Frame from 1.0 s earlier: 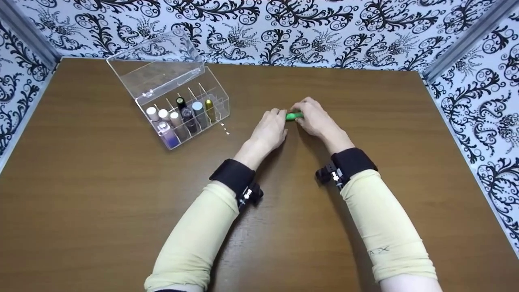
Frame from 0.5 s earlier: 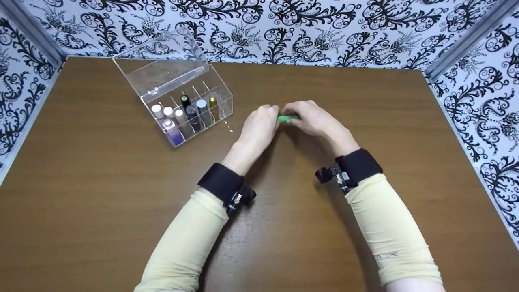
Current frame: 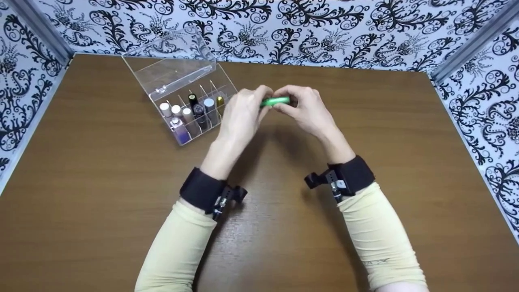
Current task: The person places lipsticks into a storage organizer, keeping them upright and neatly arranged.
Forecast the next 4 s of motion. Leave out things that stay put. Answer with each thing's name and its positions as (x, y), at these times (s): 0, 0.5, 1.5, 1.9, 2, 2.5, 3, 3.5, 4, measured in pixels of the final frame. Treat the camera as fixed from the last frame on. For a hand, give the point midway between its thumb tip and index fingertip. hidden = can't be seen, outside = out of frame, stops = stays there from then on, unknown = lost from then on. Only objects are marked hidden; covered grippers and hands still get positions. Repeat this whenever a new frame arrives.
green lipstick tube: (276, 101) (252, 89) (230, 84) (229, 85) (229, 85) (229, 90) (229, 94) stops
left hand: (273, 101) (252, 88) (230, 81) (227, 84) (227, 85) (228, 90) (230, 93) (231, 95) unknown
right hand: (274, 104) (260, 82) (238, 90) (239, 97) (239, 97) (240, 101) stops

